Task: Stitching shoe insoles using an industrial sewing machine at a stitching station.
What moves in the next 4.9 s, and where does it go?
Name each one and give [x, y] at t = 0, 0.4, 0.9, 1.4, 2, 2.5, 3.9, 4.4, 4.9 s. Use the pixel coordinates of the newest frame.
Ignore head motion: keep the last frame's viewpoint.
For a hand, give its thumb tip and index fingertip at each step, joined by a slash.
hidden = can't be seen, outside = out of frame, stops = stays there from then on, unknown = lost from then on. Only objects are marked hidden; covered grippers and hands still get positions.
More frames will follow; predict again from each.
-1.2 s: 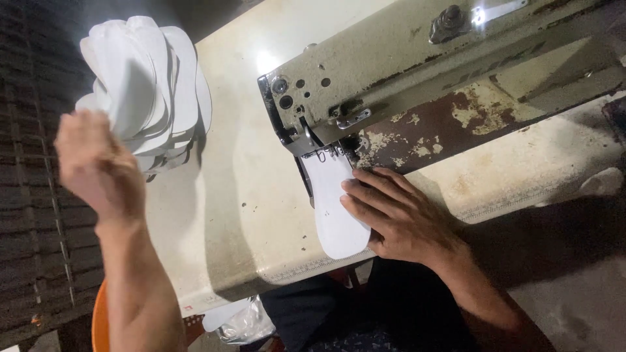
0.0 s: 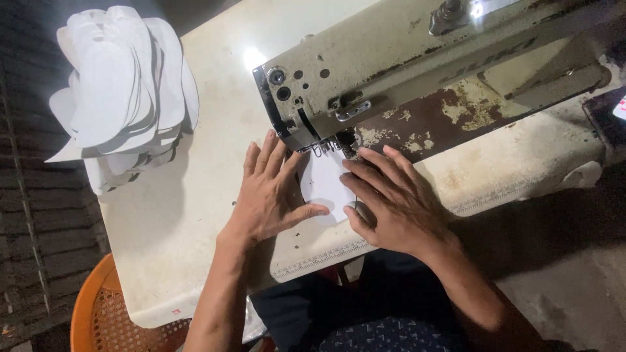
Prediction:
white fabric insole: [322, 174] [320, 164] [317, 155] [312, 148] [304, 144] [274, 143] [328, 184] [323, 174] [320, 164]
left hand: [325, 213]/[302, 151] [322, 202]/[300, 153] [318, 187]/[295, 140] [313, 171]/[297, 113] [308, 159]/[298, 118] [302, 175]/[282, 139] [358, 239]/[338, 202] [349, 225]/[321, 182] [340, 210]/[309, 168]
right hand: [346, 208]/[344, 178] [344, 203]/[347, 180] [341, 206]/[343, 182] [337, 210]/[338, 168] [332, 211]/[335, 160] [333, 213]/[337, 160] [354, 190]/[345, 166] [358, 191]/[343, 168] [353, 192]/[345, 168]

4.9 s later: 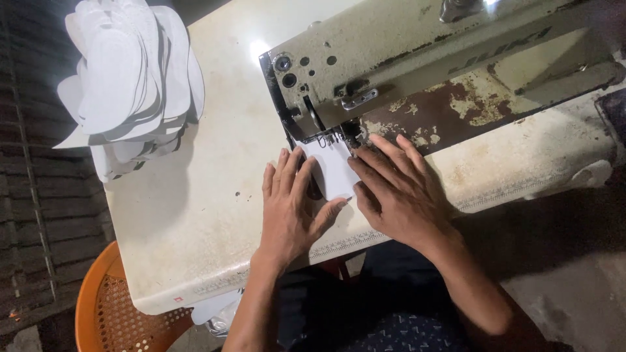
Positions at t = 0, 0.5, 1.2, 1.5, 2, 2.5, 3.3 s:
white fabric insole: [325, 156] [323, 148] [318, 144] [315, 140] [270, 142] [339, 188] [334, 184]
left hand: [343, 203]/[313, 160] [333, 187]/[312, 142] [323, 166]/[302, 139] [323, 158]/[306, 116] [321, 185]/[298, 147] [363, 249]/[364, 212] [360, 238]/[342, 204]
right hand: [357, 185]/[350, 161] [348, 188]/[350, 160] [342, 194]/[345, 155] [343, 195]/[347, 158] [347, 196]/[349, 159] [354, 189]/[352, 162] [358, 188]/[346, 171]

